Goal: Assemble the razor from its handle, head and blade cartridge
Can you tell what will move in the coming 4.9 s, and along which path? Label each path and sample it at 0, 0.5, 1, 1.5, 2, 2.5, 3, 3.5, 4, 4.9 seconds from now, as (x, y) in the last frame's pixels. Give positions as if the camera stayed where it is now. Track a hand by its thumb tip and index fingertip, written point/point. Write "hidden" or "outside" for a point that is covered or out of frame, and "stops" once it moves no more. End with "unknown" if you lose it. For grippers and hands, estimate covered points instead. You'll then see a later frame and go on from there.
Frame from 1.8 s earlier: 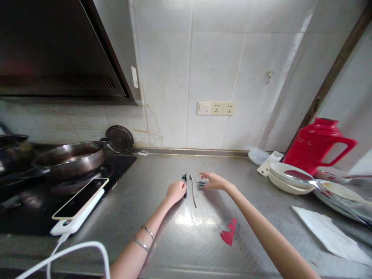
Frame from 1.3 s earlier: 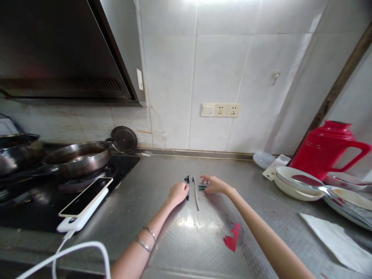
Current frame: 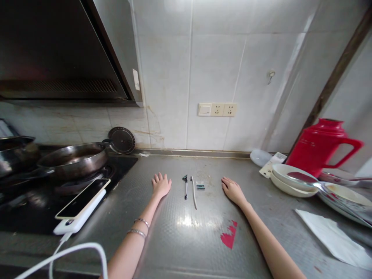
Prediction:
black and silver razor handle: (185, 189) (185, 189) (186, 186) (170, 181) (165, 183) (168, 180) (171, 178) (184, 185) (185, 183) (185, 180)
black razor head: (184, 177) (184, 177) (186, 176) (175, 176) (171, 179) (171, 178) stops
white toothbrush: (194, 192) (194, 192) (194, 192) (194, 192) (194, 192) (194, 192) (194, 192) (194, 192) (194, 193) (210, 173)
left hand: (170, 180)/(165, 175) (178, 181)/(178, 181) (188, 183)/(187, 184) (174, 176)/(176, 181) (170, 176)/(170, 183) unknown
right hand: (224, 184)/(220, 181) (225, 184)/(221, 180) (225, 184)/(221, 180) (225, 184)/(221, 181) (225, 184)/(221, 181) (225, 184)/(222, 181) (225, 184)/(221, 181) (225, 184)/(221, 181) (197, 190)/(202, 197) (213, 175)/(210, 175)

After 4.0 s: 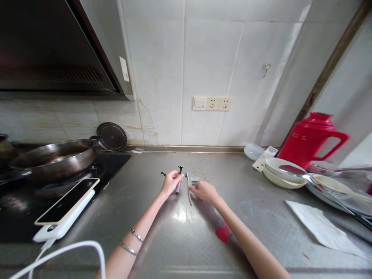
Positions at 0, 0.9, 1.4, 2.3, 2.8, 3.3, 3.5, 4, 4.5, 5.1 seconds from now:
white toothbrush: (189, 189) (204, 169) (202, 172) (201, 173) (202, 174) (205, 172) (205, 173) stops
left hand: (184, 174)/(182, 177) (187, 177)/(184, 177) stops
right hand: (191, 187)/(196, 194) (208, 171)/(205, 171) (206, 173)/(203, 174) stops

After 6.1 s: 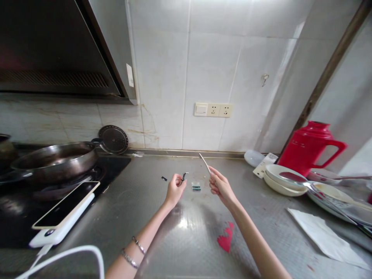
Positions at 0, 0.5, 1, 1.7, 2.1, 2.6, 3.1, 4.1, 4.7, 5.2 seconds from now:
white toothbrush: (209, 169) (197, 188) (196, 193) (196, 192) (199, 191) (195, 194) (192, 197) (203, 170) (199, 174) (197, 176)
left hand: (186, 180)/(182, 181) (181, 178)/(184, 185) (182, 179)/(184, 185) (182, 180)/(183, 187) (183, 180)/(184, 187) (185, 182)/(185, 189) (187, 183)/(187, 189) (185, 177)/(184, 179) (184, 177)/(185, 181) (185, 179)/(187, 184)
right hand: (211, 173)/(207, 167) (197, 194)/(195, 187) (198, 199)/(195, 190) (197, 201)/(196, 191) (199, 198)/(198, 188) (196, 201)/(195, 190) (193, 203)/(193, 193) (205, 175)/(203, 168) (202, 179)/(199, 175) (200, 181)/(197, 177)

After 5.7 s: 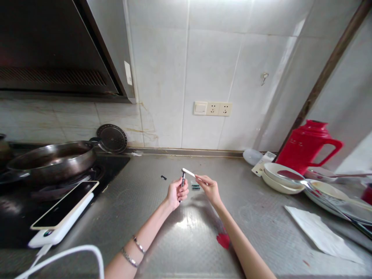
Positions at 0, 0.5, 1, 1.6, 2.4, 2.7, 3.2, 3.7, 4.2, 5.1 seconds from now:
white toothbrush: (195, 176) (205, 172) (201, 178) (201, 177) (199, 177) (201, 175) (199, 183) (189, 190) (189, 186) (189, 189)
right hand: (198, 180)/(195, 177) (207, 176)/(205, 172) (203, 181)/(200, 180) (203, 180)/(200, 178) (202, 180)/(199, 178) (204, 178)/(201, 175) (197, 183)/(196, 183) (190, 193)/(186, 193) stops

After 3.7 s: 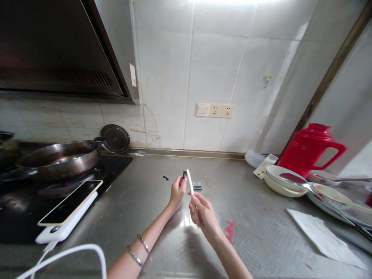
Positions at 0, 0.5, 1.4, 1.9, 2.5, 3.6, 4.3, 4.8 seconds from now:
white toothbrush: (192, 190) (192, 186) (191, 189) (205, 181) (202, 180) (202, 175) (197, 176) (194, 177)
right hand: (193, 193)/(188, 193) (193, 192)/(189, 193) (193, 193)/(189, 195) (207, 183)/(205, 192) (204, 178)/(212, 189) (201, 173)/(204, 180) (198, 175)/(199, 180) (197, 175)/(196, 179)

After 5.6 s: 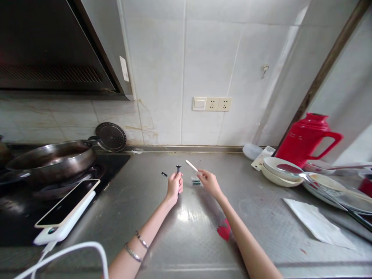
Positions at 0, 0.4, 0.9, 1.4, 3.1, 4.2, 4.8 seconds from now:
black and silver razor handle: (178, 176) (179, 177) (180, 177) (181, 177) (181, 178) (184, 177) (186, 178)
white toothbrush: (197, 170) (198, 172) (194, 186) (191, 196) stops
green blade cartridge: (196, 181) (196, 181) (196, 181) (196, 181) hidden (190, 168) (189, 169)
left hand: (182, 172)/(181, 176) (183, 173)/(183, 177) (184, 174)/(184, 178) (184, 174)/(184, 178) (184, 175)/(184, 179) (189, 178)/(186, 178) (190, 180)/(187, 179)
right hand: (199, 174)/(196, 172) (199, 175)/(195, 177) (194, 183)/(194, 189) (192, 189)/(193, 191) unknown

